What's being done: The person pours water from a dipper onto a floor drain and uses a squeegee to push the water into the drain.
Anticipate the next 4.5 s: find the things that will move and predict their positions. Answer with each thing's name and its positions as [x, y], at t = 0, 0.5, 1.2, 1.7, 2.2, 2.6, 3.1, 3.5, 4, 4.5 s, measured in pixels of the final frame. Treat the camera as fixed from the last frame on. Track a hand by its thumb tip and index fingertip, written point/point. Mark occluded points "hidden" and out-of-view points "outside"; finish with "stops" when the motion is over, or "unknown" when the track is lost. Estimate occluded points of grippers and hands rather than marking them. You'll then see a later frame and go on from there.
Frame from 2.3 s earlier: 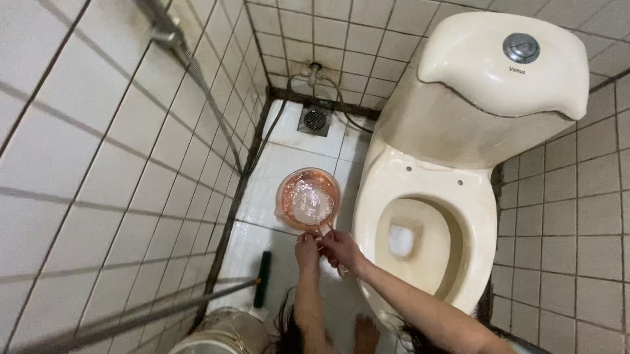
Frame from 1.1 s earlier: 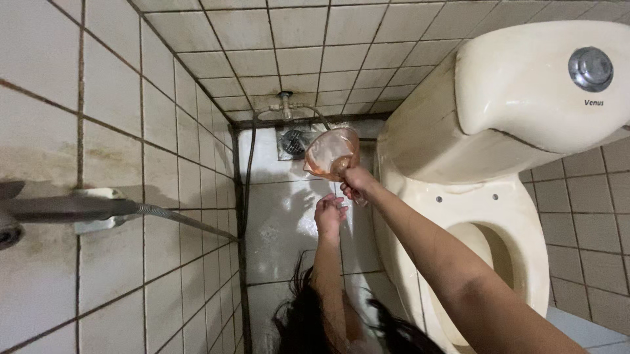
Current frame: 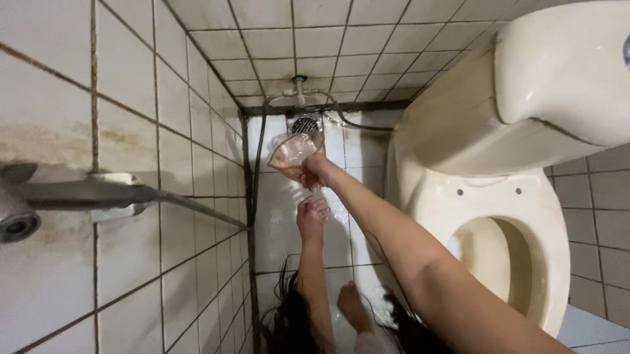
translucent orange water dipper: [296, 156] [318, 161] [327, 156] [334, 171] [342, 163] [363, 191] [450, 294] outside outside outside
left hand: [311, 203]/[314, 196] [318, 205]/[322, 202] [314, 192]/[317, 187] [317, 202]/[316, 194] [316, 196]/[315, 188] [285, 221]/[291, 209] [368, 254]/[346, 251] outside outside outside
right hand: [303, 168]/[302, 171] [327, 180]/[323, 186] [325, 164]/[321, 170] [339, 186]/[337, 195] [330, 177]/[323, 184] [379, 220]/[372, 220] [489, 337]/[466, 322] outside outside outside

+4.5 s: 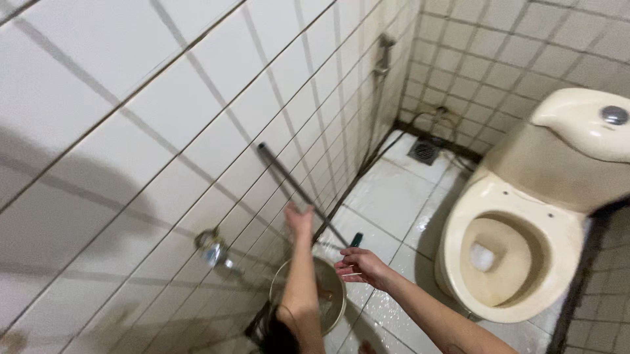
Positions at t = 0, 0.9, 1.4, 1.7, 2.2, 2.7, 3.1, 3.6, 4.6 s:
long-handled green squeegee: [354, 243] [363, 263] [372, 292] [411, 245] [423, 240] [422, 238] [423, 220] [369, 216] [405, 305]
left hand: [312, 204]/[290, 201] [451, 238]/[452, 232] [460, 291]/[461, 293] [475, 251]/[486, 255] [454, 288]/[446, 289] [460, 286]/[456, 282] [461, 281]/[457, 279] [430, 254]/[428, 254] [493, 322]/[486, 317]
right hand: [347, 258]/[342, 253] [454, 224]/[464, 242] [490, 279]/[490, 300] [503, 275]/[501, 284] [443, 295]/[453, 306] [446, 272]/[450, 286] [442, 269]/[439, 276] [409, 258]/[420, 265] [509, 329]/[519, 342]

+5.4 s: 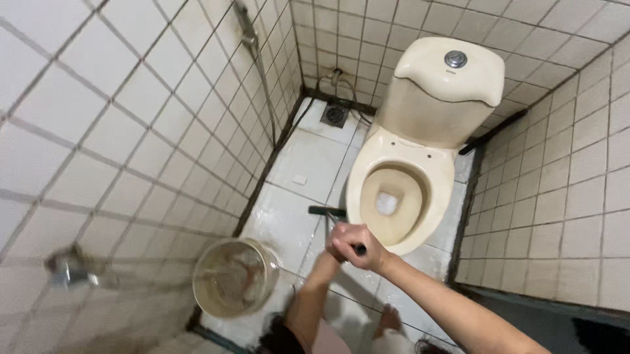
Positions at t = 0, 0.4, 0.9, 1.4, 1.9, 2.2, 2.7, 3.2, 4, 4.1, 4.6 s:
long-handled green squeegee: [328, 211] [324, 180] [328, 146] [315, 104] [340, 110] [344, 97] [332, 61] [325, 62] [327, 69] [330, 65] [329, 63]
left hand: [367, 238]/[362, 238] [344, 219]/[339, 223] [358, 186]/[351, 198] [360, 152]/[357, 161] [367, 153]/[366, 154] [363, 150]/[364, 145] [347, 114]/[352, 108] [339, 110]/[340, 103] [332, 108]/[337, 103] [331, 120]/[339, 116] [341, 108]/[343, 110]
right hand: [340, 246]/[346, 254] [302, 223]/[314, 236] [323, 184]/[330, 195] [328, 137]/[336, 148] [342, 133]/[354, 144] [345, 133]/[348, 144] [322, 97]/[324, 107] [311, 107]/[309, 108] [313, 105]/[317, 112] [311, 118]/[310, 119] [306, 100]/[314, 108]

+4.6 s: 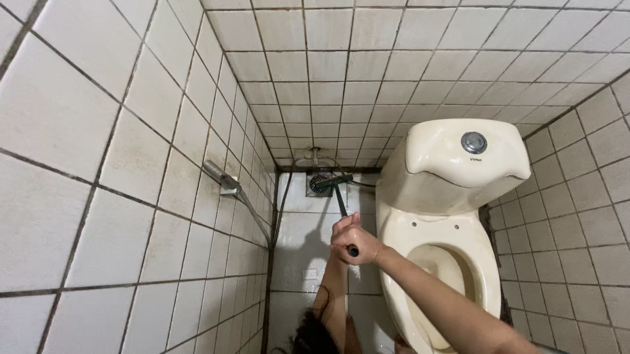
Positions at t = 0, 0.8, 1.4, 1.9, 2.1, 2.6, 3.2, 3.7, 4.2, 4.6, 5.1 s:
long-handled green squeegee: [334, 181] [335, 197] [334, 192] [336, 189] [351, 189] [334, 183] [335, 186] [348, 186] [345, 195] [350, 185] [353, 209]
left hand: [358, 219]/[359, 217] [370, 218]/[369, 219] [376, 228]/[371, 228] [349, 227]/[355, 218] [367, 231]/[365, 223] [359, 227]/[362, 219] [365, 233]/[364, 225] [364, 236]/[360, 225] [378, 241]/[379, 234] [353, 236]/[365, 226] [389, 245]/[393, 233]
right hand: [334, 251]/[345, 255] [346, 238]/[354, 247] [354, 244]/[361, 257] [335, 238]/[346, 248] [336, 245]/[348, 254] [340, 241]/[351, 250] [345, 258]/[352, 262] [335, 254]/[352, 259] [358, 262]/[367, 269] [348, 255]/[357, 261] [377, 263]/[386, 270]

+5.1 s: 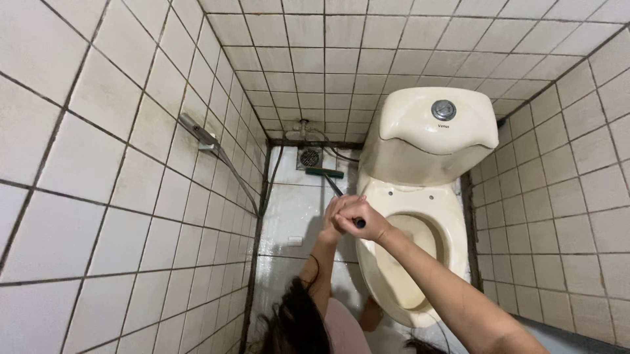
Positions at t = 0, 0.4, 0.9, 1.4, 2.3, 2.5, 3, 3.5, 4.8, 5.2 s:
long-handled green squeegee: [324, 173] [311, 156] [297, 149] [299, 155] [304, 186] [321, 205] [328, 244] [346, 217] [317, 145] [316, 148]
left hand: [361, 211]/[364, 199] [342, 198]/[345, 187] [326, 185]/[325, 194] [328, 190]/[332, 186] [365, 197]/[368, 197] [369, 231]/[372, 226] [380, 269]/[376, 267] [382, 260]/[382, 252] [332, 194]/[337, 188] [323, 195]/[327, 194]
right hand: [340, 221]/[348, 228] [315, 207]/[322, 215] [295, 215]/[308, 216] [296, 201]/[302, 209] [346, 198]/[350, 209] [349, 238]/[352, 244] [363, 304]/[378, 312] [354, 278]/[361, 289] [311, 209]/[315, 214] [296, 217]/[302, 220]

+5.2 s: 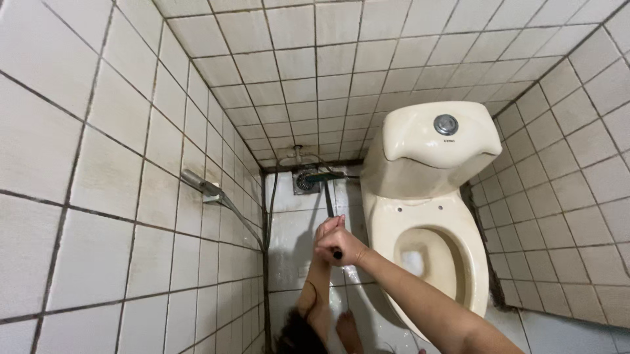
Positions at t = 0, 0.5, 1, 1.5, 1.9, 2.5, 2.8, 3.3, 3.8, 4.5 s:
long-handled green squeegee: [325, 177] [329, 202] [324, 187] [332, 187] [316, 175] [294, 240] [313, 197] [358, 272] [397, 338] outside
left hand: [337, 223]/[341, 220] [371, 228]/[372, 215] [350, 218]/[352, 209] [364, 224]/[364, 211] [351, 210]/[348, 214] [367, 238]/[363, 239] [373, 236]/[374, 227] [400, 268]/[398, 269] [439, 325]/[435, 318] [439, 340]/[434, 335]
right hand: [319, 252]/[325, 254] [353, 236]/[362, 245] [334, 227]/[342, 237] [343, 232]/[350, 242] [329, 239]/[340, 244] [365, 232]/[369, 247] [361, 245]/[363, 252] [405, 286]/[414, 295] outside outside

